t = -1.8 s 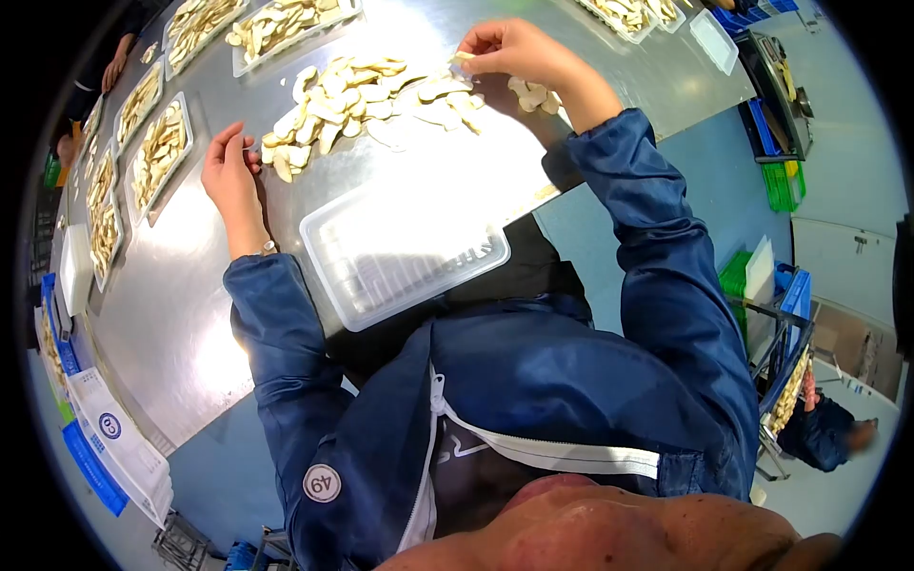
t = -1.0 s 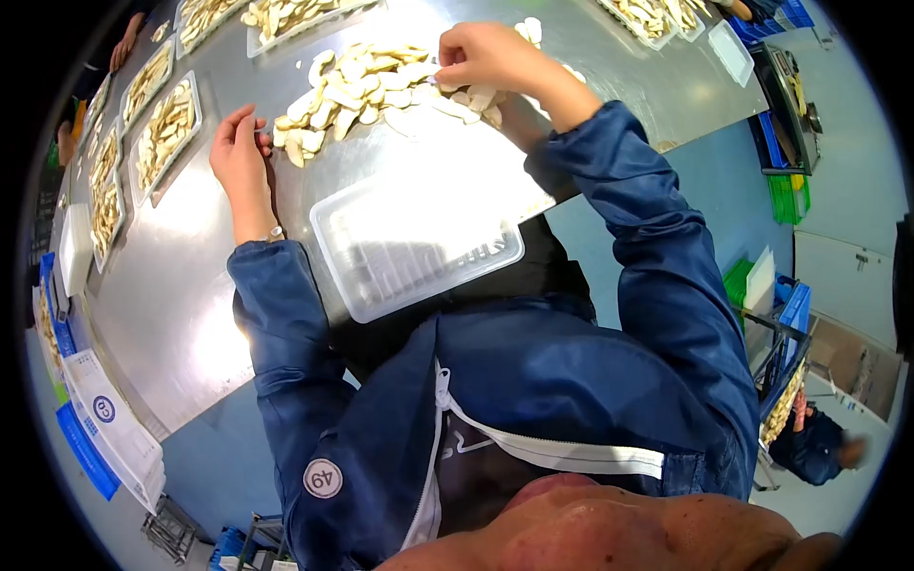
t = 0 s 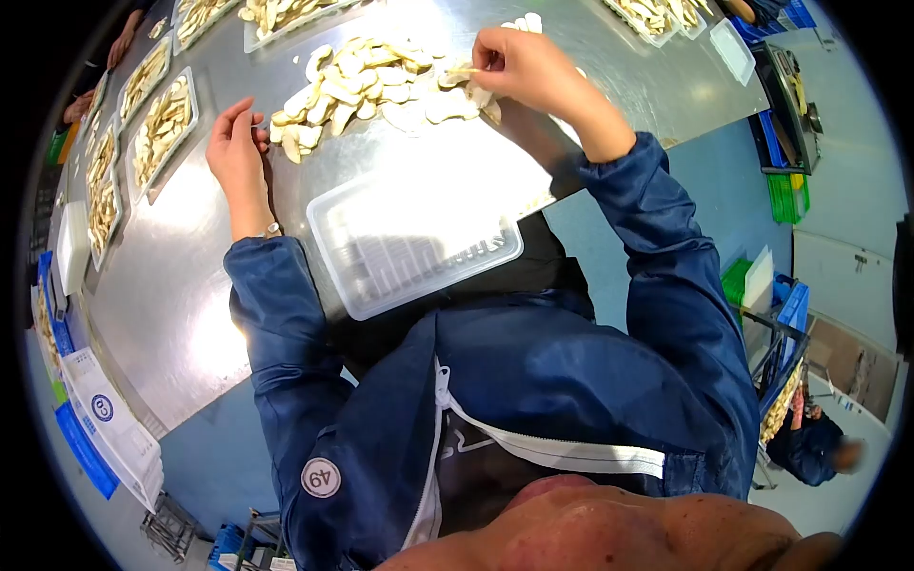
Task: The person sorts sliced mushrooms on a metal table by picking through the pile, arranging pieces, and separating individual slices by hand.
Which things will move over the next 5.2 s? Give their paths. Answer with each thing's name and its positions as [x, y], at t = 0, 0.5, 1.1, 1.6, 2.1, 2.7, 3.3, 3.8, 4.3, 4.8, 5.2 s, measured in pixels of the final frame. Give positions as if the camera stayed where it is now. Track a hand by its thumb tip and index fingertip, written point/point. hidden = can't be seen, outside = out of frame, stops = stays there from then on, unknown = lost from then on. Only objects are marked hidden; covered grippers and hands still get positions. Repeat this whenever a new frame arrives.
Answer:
thin mushroom slice: hidden hidden hidden [392, 46] [528, 17] [534, 26] [534, 26] [534, 26] [534, 26] hidden hidden
long mushroom slice: hidden hidden hidden hidden hidden [411, 56] [543, 59] hidden hidden hidden hidden
right hand: [474, 76]/[485, 66] [473, 88]/[487, 74] [456, 52]/[459, 40] [408, 52]/[419, 43] [533, 24]/[525, 14] [418, 62]/[433, 45] [552, 60]/[559, 56] [417, 68]/[425, 59] [419, 72]/[430, 61] [466, 59]/[474, 53] [436, 59]/[429, 47]

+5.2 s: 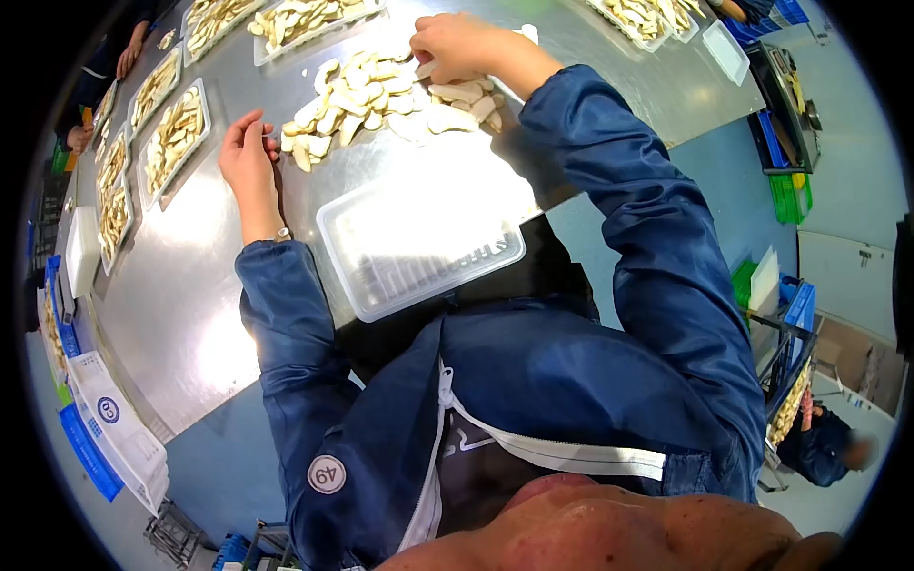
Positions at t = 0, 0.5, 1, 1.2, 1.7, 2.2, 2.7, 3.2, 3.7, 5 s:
narrow mushroom slice: [426, 69] [470, 39] [545, 37] stops
large mushroom slice: hidden hidden hidden hidden [416, 76] [512, 67] [533, 104] hidden hidden hidden
right hand: [438, 71]/[431, 60] [487, 37]/[475, 31] [548, 18]/[544, 20] [495, 11]/[491, 6] [425, 78]/[437, 75] [536, 75]/[529, 70] [575, 106]/[576, 97] [412, 95]/[420, 80] [381, 102]/[388, 93] [434, 99]/[440, 81]

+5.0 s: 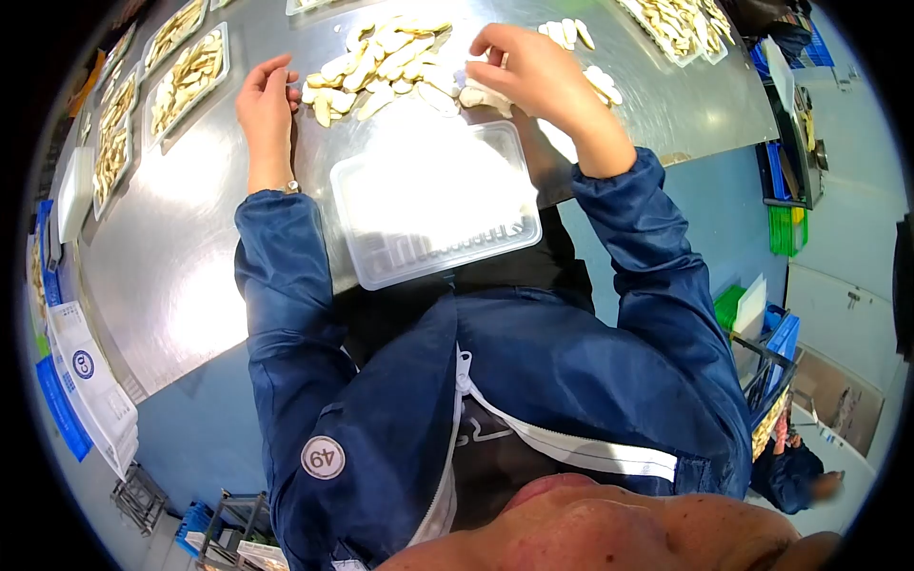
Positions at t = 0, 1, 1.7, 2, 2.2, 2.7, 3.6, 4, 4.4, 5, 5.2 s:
white mushroom slice: hidden [399, 61] [513, 60] [527, 70] [574, 84] hidden hidden hidden hidden hidden hidden
white mushroom slice: hidden hidden hidden hidden hidden hidden [402, 74] [464, 61] [504, 58] [563, 31] [570, 31]
right hand: [475, 71]/[482, 56] [416, 64]/[417, 51] [509, 50]/[502, 42] [526, 49]/[524, 48] [572, 64]/[572, 64] [458, 83]/[472, 74] [410, 76]/[433, 59] [471, 58]/[468, 59] [510, 55]/[497, 48] [564, 14]/[560, 15] [582, 4]/[580, 1]

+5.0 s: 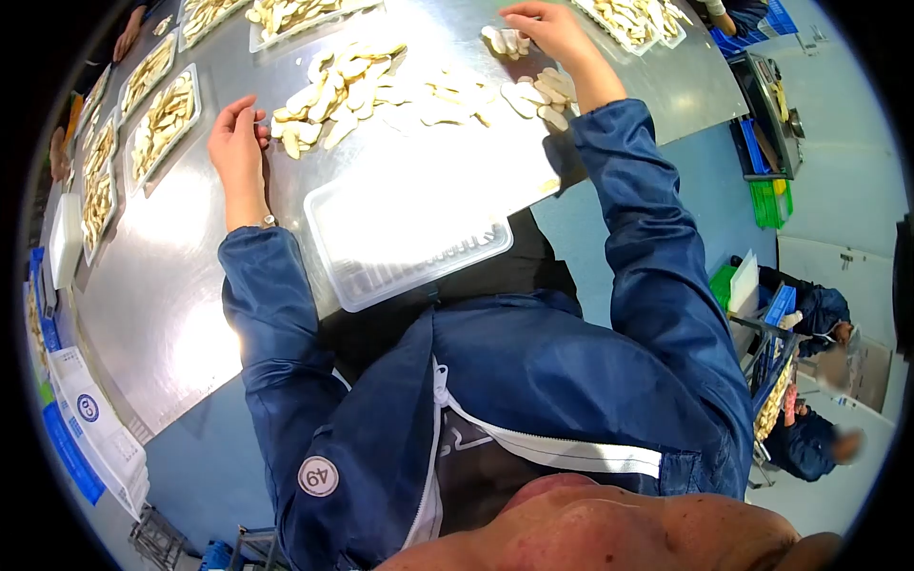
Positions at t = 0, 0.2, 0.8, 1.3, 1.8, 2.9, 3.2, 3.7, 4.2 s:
flat mushroom slice: hidden hidden [361, 82] [399, 70] [457, 56] hidden hidden hidden hidden
oval mushroom slice: hidden hidden hidden hidden hidden [407, 78] [411, 75] [468, 35] [470, 37]
right hand: [513, 20]/[509, 21] [529, 8]/[528, 4] [361, 101]/[382, 80] [418, 75]/[422, 70] [464, 53]/[460, 40] [407, 78]/[406, 69] [427, 77]/[422, 66] [460, 48]/[458, 35] [403, 98]/[403, 87]

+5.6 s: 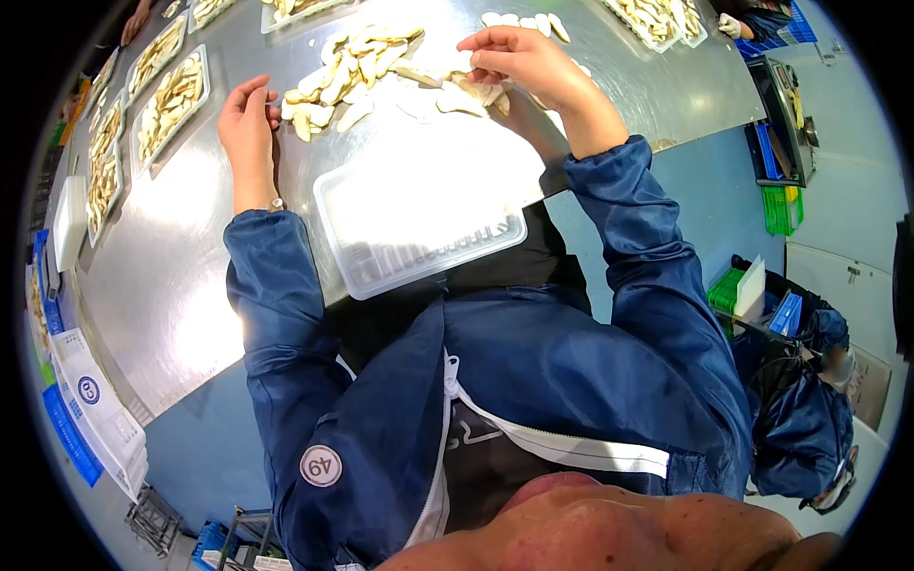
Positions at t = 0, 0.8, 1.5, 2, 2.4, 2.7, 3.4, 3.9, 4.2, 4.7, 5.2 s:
long mushroom slice: hidden hidden hidden [402, 47] [522, 53] hidden hidden hidden hidden hidden hidden
broad mushroom slice: hidden hidden hidden hidden hidden hidden [403, 54] [410, 51] [417, 50] [501, 3] [570, 27]
right hand: [475, 61]/[461, 52] [436, 68]/[446, 63] [400, 57]/[404, 53] [412, 58]/[424, 50] [543, 58]/[550, 52] [459, 36]/[449, 24] [414, 52]/[421, 50] [430, 54]/[435, 46] [432, 55]/[427, 41] [523, 13]/[513, 1] [579, 31]/[581, 26]

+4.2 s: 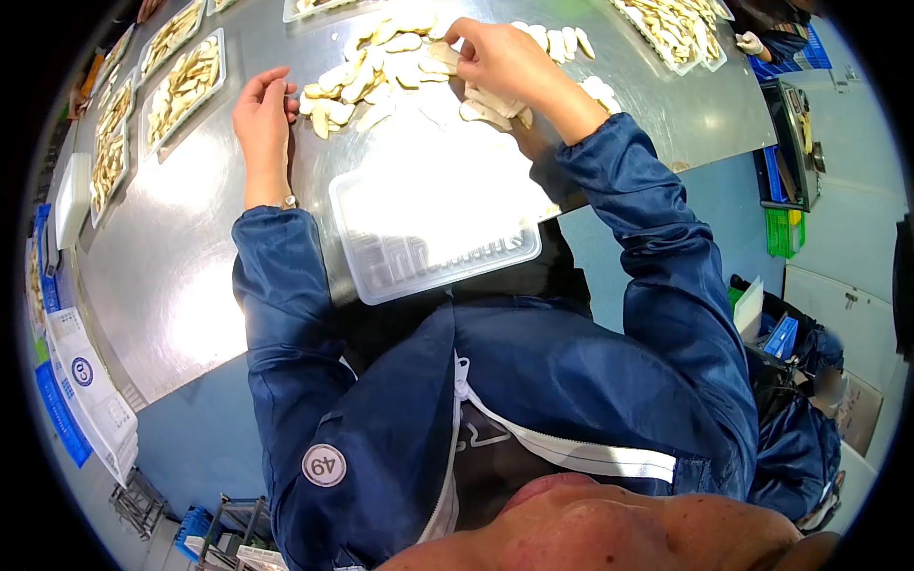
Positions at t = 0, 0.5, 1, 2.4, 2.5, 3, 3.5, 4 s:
broad mushroom slice: [444, 54] [533, 15] [595, 43] [587, 33] [585, 34] [593, 87] hidden hidden
rounded mushroom slice: hidden hidden hidden hidden hidden hidden [437, 59] [549, 72]
right hand: [460, 61]/[455, 47] [554, 28]/[544, 13] [605, 49]/[606, 43] [597, 28]/[589, 25] [601, 28]/[590, 27] [612, 96]/[611, 85] [457, 69]/[460, 58] [570, 83]/[568, 72]

